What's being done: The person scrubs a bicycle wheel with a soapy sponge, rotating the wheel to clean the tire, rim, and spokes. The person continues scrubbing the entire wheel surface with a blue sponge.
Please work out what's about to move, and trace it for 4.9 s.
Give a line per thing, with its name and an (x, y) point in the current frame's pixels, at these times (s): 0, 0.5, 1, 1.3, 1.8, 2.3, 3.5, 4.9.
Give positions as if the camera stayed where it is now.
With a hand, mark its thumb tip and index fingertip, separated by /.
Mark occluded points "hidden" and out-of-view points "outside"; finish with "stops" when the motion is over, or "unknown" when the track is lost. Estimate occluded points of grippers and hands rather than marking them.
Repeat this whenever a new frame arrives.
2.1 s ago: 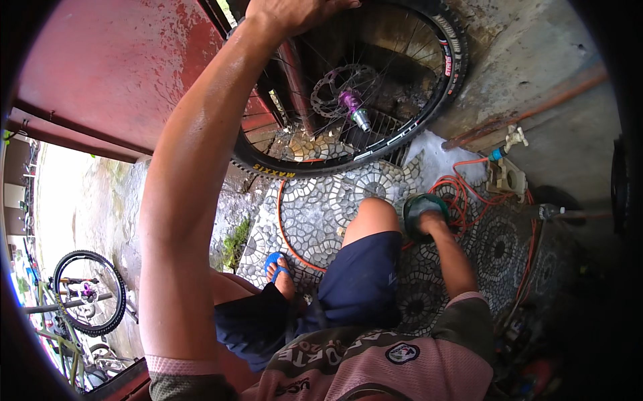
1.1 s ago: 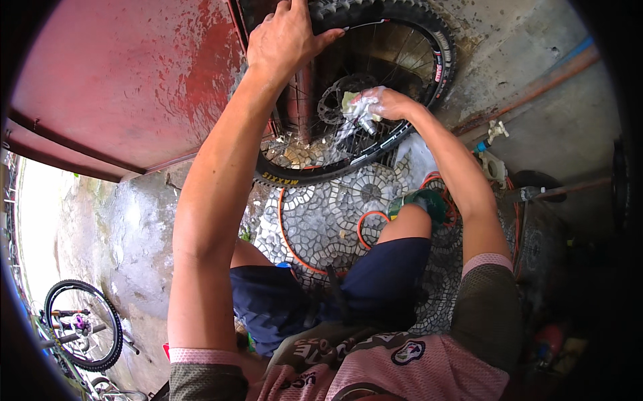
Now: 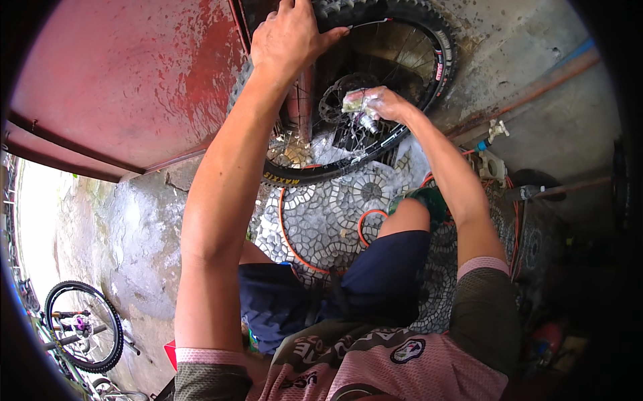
black Maxxis bicycle wheel with purple hub: (342, 94) (349, 92) (347, 96) (348, 94) (368, 102) (371, 94) (342, 94) (349, 98)
soapy yellow-green sponge: (357, 102) (360, 106) (355, 107) (386, 81) (394, 95) (402, 111) (360, 107) (360, 114)
left hand: (338, 31)/outside (352, 31)/outside (340, 32)/outside (257, 148)/(219, 125) (287, 79)/(284, 26) (358, 27)/outside (362, 7)/outside (368, 24)/outside
right hand: (361, 107)/(349, 102) (361, 105)/(350, 106) (359, 101)/(353, 104) (395, 94)/(381, 78) (412, 207)/(412, 206) (410, 123)/(409, 104) (372, 106)/(371, 104) (367, 107)/(368, 103)

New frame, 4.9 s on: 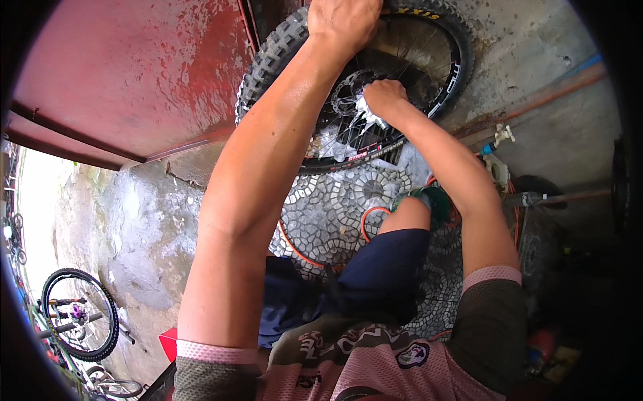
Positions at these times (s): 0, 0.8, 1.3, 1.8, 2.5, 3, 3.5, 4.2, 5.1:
black Maxxis bicycle wheel with purple hub: (355, 88) (350, 78) (389, 95) (398, 89) (390, 86) (392, 85) (391, 85) (383, 91) (353, 82)
soapy yellow-green sponge: (366, 106) (433, 164) (424, 129) (408, 87) (398, 102) (392, 102) (416, 89) (432, 107) (366, 104)
left hand: (377, 14)/outside (264, 153)/(251, 132) (434, 31)/outside (394, 22)/outside (391, 22)/outside (388, 23)/outside (311, 73)/(262, 44) (404, 18)/outside (373, 12)/outside
right hand: (373, 99)/(374, 95) (439, 168)/(434, 158) (421, 213)/(423, 211) (415, 96)/(411, 78) (402, 103)/(388, 98) (401, 106)/(394, 102) (424, 100)/(414, 83) (428, 137)/(431, 103) (373, 106)/(362, 104)

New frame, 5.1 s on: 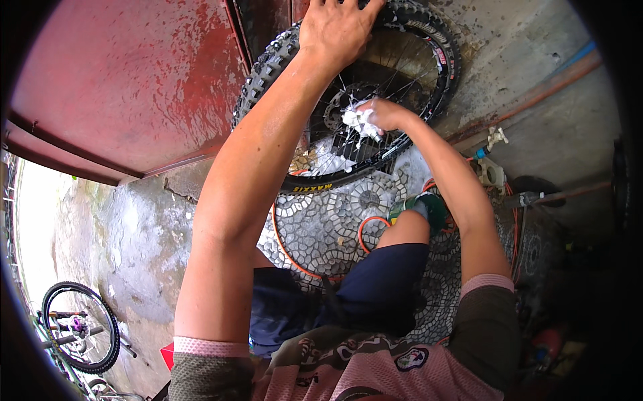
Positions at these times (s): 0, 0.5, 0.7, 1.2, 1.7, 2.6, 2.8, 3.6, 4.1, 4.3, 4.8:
black Maxxis bicycle wheel with purple hub: (348, 100) (356, 101) (360, 103) (367, 107) (371, 103) (384, 97) (374, 99) (377, 97) (365, 98) (370, 95) (363, 97)
soapy yellow-green sponge: (362, 120) (379, 101) (379, 115) (388, 124) (430, 85) (386, 94) (432, 61) (350, 80) (331, 88) (342, 93) (339, 125)
left hand: (365, 30)/outside (370, 33)/outside (367, 31)/outside (359, 32)/outside (352, 28)/outside (386, 14)/outside (377, 14)/outside (386, 15)/outside (381, 16)/outside (391, 16)/outside (386, 15)/outside
right hand: (368, 122)/(358, 120) (379, 112)/(385, 95) (377, 122)/(393, 104) (386, 132)/(386, 116) (421, 90)/(439, 86) (389, 102)/(389, 83) (420, 73)/(432, 62) (359, 97)/(360, 83) (336, 102)/(332, 86) (344, 108)/(338, 90) (343, 122)/(348, 118)

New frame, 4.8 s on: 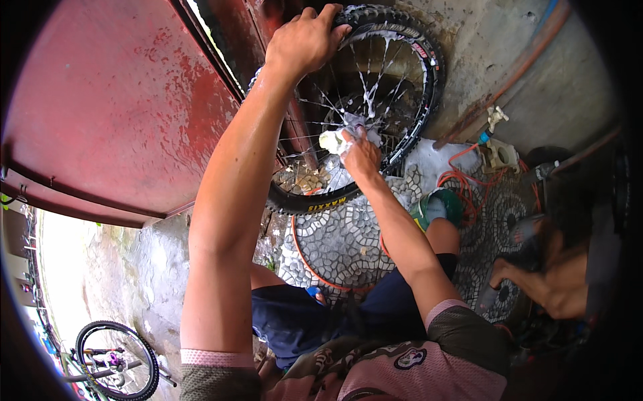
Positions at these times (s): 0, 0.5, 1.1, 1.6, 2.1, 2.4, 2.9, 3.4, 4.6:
black Maxxis bicycle wheel with purple hub: (347, 112) (342, 114) (357, 116) (365, 116) (375, 112) (380, 111) (366, 113) (355, 114) (355, 117)
soapy yellow-green sponge: (337, 141) (361, 139) (374, 166) (407, 198) (375, 185) (389, 188) (384, 190) (312, 174) (316, 200)
left hand: (348, 29)/(337, 7) (349, 29)/(336, 7) (352, 28)/(344, 7) (340, 30)/(333, 9) (329, 28)/(325, 8) (328, 26)/(326, 7) (341, 29)/(331, 8) (356, 26)/(338, 5) (353, 26)/(335, 6)
right hand: (339, 138)/(344, 133) (362, 146)/(364, 133) (367, 174)/(376, 161) (404, 213)/(414, 198) (384, 207)/(389, 185) (393, 207)/(400, 183) (388, 199)/(389, 186) (314, 168)/(310, 165) (317, 200)/(316, 185)

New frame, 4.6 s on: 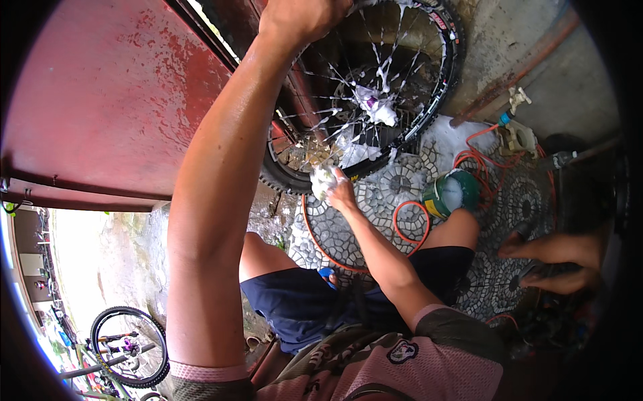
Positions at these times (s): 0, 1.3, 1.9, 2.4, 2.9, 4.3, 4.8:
soapy yellow-green sponge: (323, 180) (359, 140) (354, 160) (370, 170) (361, 174) (324, 182) (304, 168)
right hand: (324, 180)/(323, 164) (357, 142)/(364, 131) (353, 165)/(360, 152) (369, 175)/(372, 165) (361, 176)/(366, 168) (330, 175)/(327, 165) (316, 160)/(317, 151)

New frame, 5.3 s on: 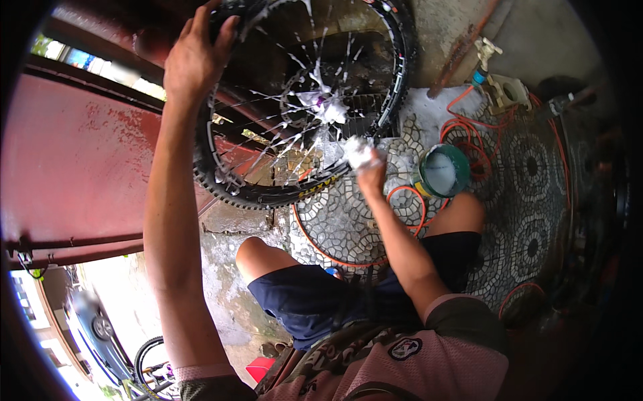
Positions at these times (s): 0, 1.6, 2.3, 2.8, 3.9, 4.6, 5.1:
black Maxxis bicycle wheel with purple hub: (307, 96) (319, 87) (314, 84) (303, 87) (297, 92) (316, 93) (312, 90)
soapy yellow-green sponge: (360, 153) (368, 95) (398, 79) (392, 78) (387, 23) (450, 145) (441, 162)
left hand: (237, 16)/outside (232, 21)/(218, 3) (238, 19)/(220, 1) (235, 26)/(216, 9) (231, 28)/(213, 13) (229, 15)/outside (233, 16)/outside
right hand: (360, 154)/(359, 145) (370, 102)/(368, 94) (401, 84)/(405, 74) (397, 83)/(398, 73) (386, 32)/(383, 13) (455, 148)/(451, 142) (432, 176)/(431, 173)

